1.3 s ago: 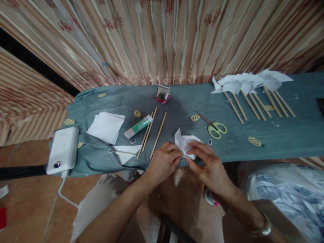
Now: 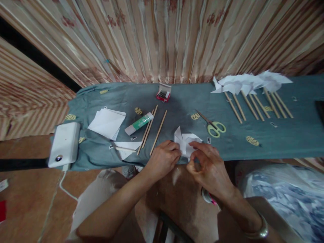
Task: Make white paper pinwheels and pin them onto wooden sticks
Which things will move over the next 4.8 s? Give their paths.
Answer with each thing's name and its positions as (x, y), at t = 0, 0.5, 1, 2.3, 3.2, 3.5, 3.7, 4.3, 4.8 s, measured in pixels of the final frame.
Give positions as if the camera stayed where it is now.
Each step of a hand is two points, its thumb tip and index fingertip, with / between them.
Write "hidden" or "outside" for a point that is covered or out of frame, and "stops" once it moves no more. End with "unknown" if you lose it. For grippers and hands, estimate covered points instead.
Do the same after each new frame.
left hand: (180, 155)/(181, 158) (182, 156)/(181, 157) (181, 154)/(185, 149) (181, 155)/(185, 153) (182, 154)/(185, 153) (182, 153)/(185, 153) (182, 153)/(185, 152) stops
right hand: (195, 159)/(192, 161) (190, 158)/(188, 157) (187, 149)/(187, 149) (188, 149)/(187, 151) (190, 150)/(182, 144) (190, 150)/(182, 144) (190, 151)/(182, 145) (188, 150)/(181, 145) (201, 146)/(191, 142)

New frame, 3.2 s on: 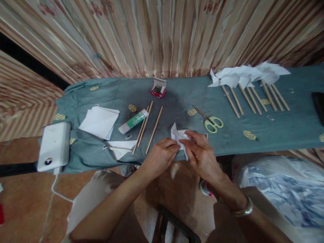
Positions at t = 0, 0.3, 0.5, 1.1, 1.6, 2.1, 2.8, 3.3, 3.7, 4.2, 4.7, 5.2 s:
left hand: (178, 151)/(182, 150) (179, 151)/(182, 150) (179, 151)/(181, 149) (178, 150)/(181, 148) (176, 151)/(179, 150) (171, 146)/(175, 144) (179, 155)/(178, 154) (177, 155)/(177, 155) (180, 158)/(180, 156) (179, 156)/(179, 155) (179, 156)/(179, 156) (174, 157)/(180, 152)
right hand: (187, 147)/(178, 141) (187, 147)/(178, 141) (186, 147)/(178, 142) (185, 147)/(178, 142) (197, 143)/(187, 138) (194, 144)/(193, 136) (195, 145)/(192, 139) (191, 153)/(188, 146) (189, 155)/(186, 150) (194, 158)/(191, 157) (187, 155)/(185, 154) (184, 150)/(183, 148)

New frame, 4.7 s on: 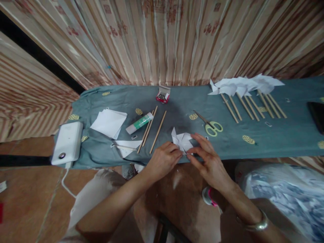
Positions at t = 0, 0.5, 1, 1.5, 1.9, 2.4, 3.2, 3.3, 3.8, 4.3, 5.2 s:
white paper pinwheel: (182, 141) (181, 141) (180, 141) (180, 141) (179, 140) (178, 140) (178, 140) (178, 140) (178, 140) (178, 141) (175, 142)
left hand: (181, 156)/(181, 157) (177, 157)/(182, 153) (176, 157)/(182, 155) (175, 157)/(180, 154) (175, 156)/(180, 153) (176, 156)/(181, 153) (175, 155)/(180, 153) (175, 155)/(180, 153) (175, 154)/(180, 153) (175, 154)/(180, 153) (164, 146)/(169, 144)
right hand: (189, 155)/(187, 154) (186, 150)/(185, 149) (185, 149)/(185, 146) (184, 151)/(182, 150) (184, 152)/(181, 148) (184, 151)/(182, 148) (184, 151)/(181, 148) (184, 151)/(181, 148) (184, 151)/(182, 148) (186, 150)/(177, 144) (181, 149)/(176, 144)

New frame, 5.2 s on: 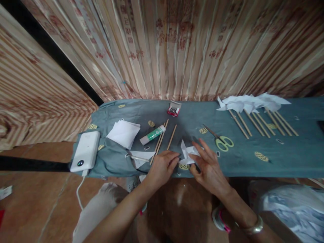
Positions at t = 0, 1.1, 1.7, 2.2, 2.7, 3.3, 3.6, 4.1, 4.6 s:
white paper pinwheel: (188, 155) (187, 152) (189, 155) (195, 156) (200, 155) (199, 153) stops
left hand: (178, 158)/(182, 156) (190, 157)/(184, 147) (193, 158)/(187, 147) (198, 157)/(192, 146) (204, 158)/(196, 145) (202, 156)/(193, 144) (201, 154)/(193, 144) stops
right hand: (194, 162)/(189, 157) (187, 168)/(185, 155) (192, 170)/(188, 157) (207, 162)/(205, 147) (203, 157)/(205, 140) (202, 155)/(203, 139) stops

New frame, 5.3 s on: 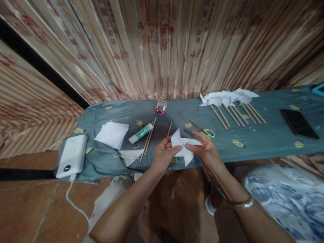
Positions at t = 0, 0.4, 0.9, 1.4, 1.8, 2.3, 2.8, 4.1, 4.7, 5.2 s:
white paper pinwheel: (183, 146) (183, 147) (176, 146) (142, 126) (117, 124) (113, 127) (113, 126) (116, 126) (119, 126) (121, 125)
left hand: (184, 147)/(178, 138) (185, 148)/(178, 137) (179, 147)/(173, 137) (142, 127)/(138, 123) (116, 123)/(114, 120) (111, 126)/(110, 122) (111, 126)/(110, 123) (115, 126)/(113, 124) (117, 126)/(116, 123) (119, 125)/(117, 122)
right hand: (185, 145)/(190, 130) (183, 147)/(191, 127) (177, 145)/(184, 128) (172, 115)/(170, 114) (159, 109)/(158, 111) stops

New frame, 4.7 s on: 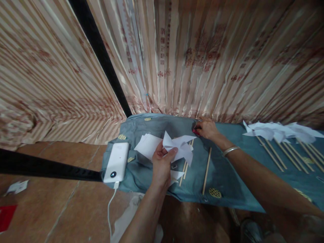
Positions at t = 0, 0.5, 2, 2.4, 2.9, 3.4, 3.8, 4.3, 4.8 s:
white paper pinwheel: (178, 147) (180, 146) (218, 155) (222, 158) (227, 161) (245, 169) (248, 170) stops
small metal thumbtack: hidden hidden (232, 167) (228, 169) (252, 168) (250, 175) stops
left hand: (180, 148)/(172, 142) (181, 147)/(173, 141) (220, 157)/(208, 146) (224, 159)/(212, 148) (230, 162)/(216, 149) (250, 171)/(232, 155) (254, 173)/(235, 156) stops
right hand: (197, 130)/(195, 128) (199, 128)/(196, 129) (234, 170)/(231, 168) (229, 170)/(226, 171) (252, 172)/(250, 172) (256, 179)/(248, 177) stops

